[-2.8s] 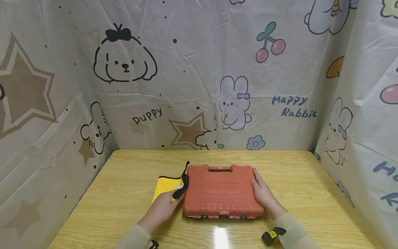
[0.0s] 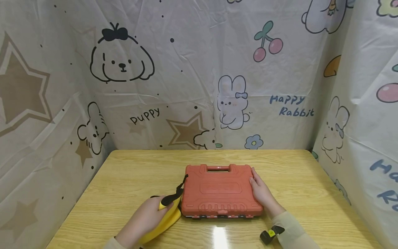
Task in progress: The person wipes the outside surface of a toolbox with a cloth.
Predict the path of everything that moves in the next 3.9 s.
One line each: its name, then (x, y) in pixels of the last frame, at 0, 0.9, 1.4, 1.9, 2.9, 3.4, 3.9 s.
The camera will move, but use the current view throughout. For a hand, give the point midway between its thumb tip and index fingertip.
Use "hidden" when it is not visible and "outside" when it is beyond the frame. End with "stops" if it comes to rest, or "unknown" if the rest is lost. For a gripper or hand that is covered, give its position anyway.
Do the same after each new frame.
yellow cloth with black trim: (164, 217) (164, 199) (165, 188) (177, 186) (211, 188) (216, 188) (224, 185)
left hand: (171, 198) (165, 181) (160, 173) (169, 171) (202, 171) (204, 170) (201, 162)
right hand: (246, 170) (246, 170) (247, 169) (229, 165) (213, 168) (219, 170) (229, 168)

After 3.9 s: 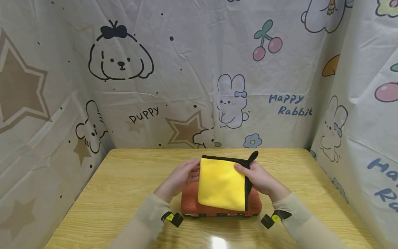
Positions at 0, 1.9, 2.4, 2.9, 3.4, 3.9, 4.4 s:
red and black plastic toolbox: (220, 191) (220, 191) (221, 190) (221, 190) (219, 183) (218, 170) (218, 159)
yellow cloth with black trim: (223, 183) hidden (279, 170) stops
left hand: (200, 160) (216, 162) (215, 166) (214, 166) (216, 157) (216, 145) (217, 139)

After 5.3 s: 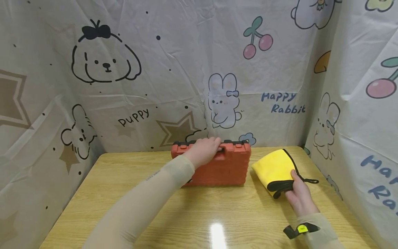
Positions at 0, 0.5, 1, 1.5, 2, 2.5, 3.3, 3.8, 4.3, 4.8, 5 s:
red and black plastic toolbox: (211, 163) (212, 168) (212, 176) (213, 183) (213, 186) stops
yellow cloth with black trim: (275, 172) (276, 172) (277, 172) (276, 172) (276, 173) (275, 174) (276, 173) (278, 172) (276, 170) (259, 156) (248, 152)
left hand: (215, 148) (214, 157) (216, 178) (215, 198) (217, 208) (217, 209) (216, 201) (173, 169) (171, 171) unknown
right hand: (285, 165) (285, 165) (286, 166) (286, 166) (286, 166) (285, 167) (285, 167) (287, 166) (284, 162) (259, 147) (248, 144)

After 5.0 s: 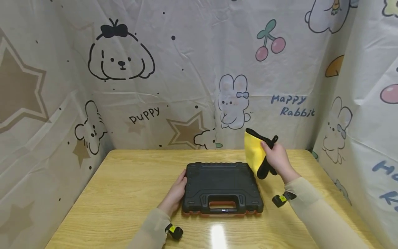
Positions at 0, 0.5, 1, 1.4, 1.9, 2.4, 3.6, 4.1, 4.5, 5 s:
yellow cloth with black trim: (257, 153) (225, 152) (211, 162) (206, 164) (205, 169) (206, 180) (209, 193) (211, 179) (214, 167) (218, 162)
right hand: (257, 145) (219, 145) (195, 162) (190, 167) (190, 176) (190, 190) (193, 207) (194, 188) (197, 174) (200, 165)

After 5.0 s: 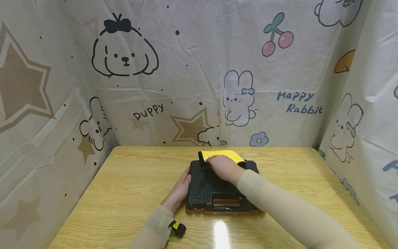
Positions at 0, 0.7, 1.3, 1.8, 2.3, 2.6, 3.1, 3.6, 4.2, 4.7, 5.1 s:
yellow cloth with black trim: (222, 160) (223, 161) (224, 173) (225, 184) (224, 192) (224, 189) (226, 177) (230, 165) (232, 160) (236, 160) (235, 160)
right hand: (204, 163) (207, 167) (208, 184) (209, 196) (209, 205) (209, 203) (211, 190) (212, 175) (214, 166) (216, 162) (217, 164)

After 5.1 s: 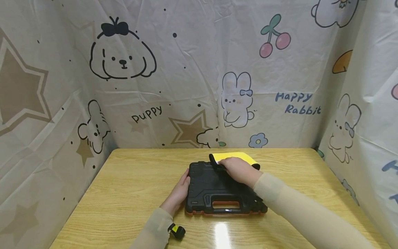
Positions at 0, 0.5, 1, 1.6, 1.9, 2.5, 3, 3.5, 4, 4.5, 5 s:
yellow cloth with black trim: (234, 161) (235, 168) (236, 183) (237, 189) (240, 184) (245, 166) (247, 162) (248, 166) (251, 179) (254, 189) (257, 196)
right hand: (216, 165) (216, 176) (218, 193) (221, 201) (222, 193) (226, 171) (228, 164) (230, 171) (232, 186) (237, 199) (239, 208)

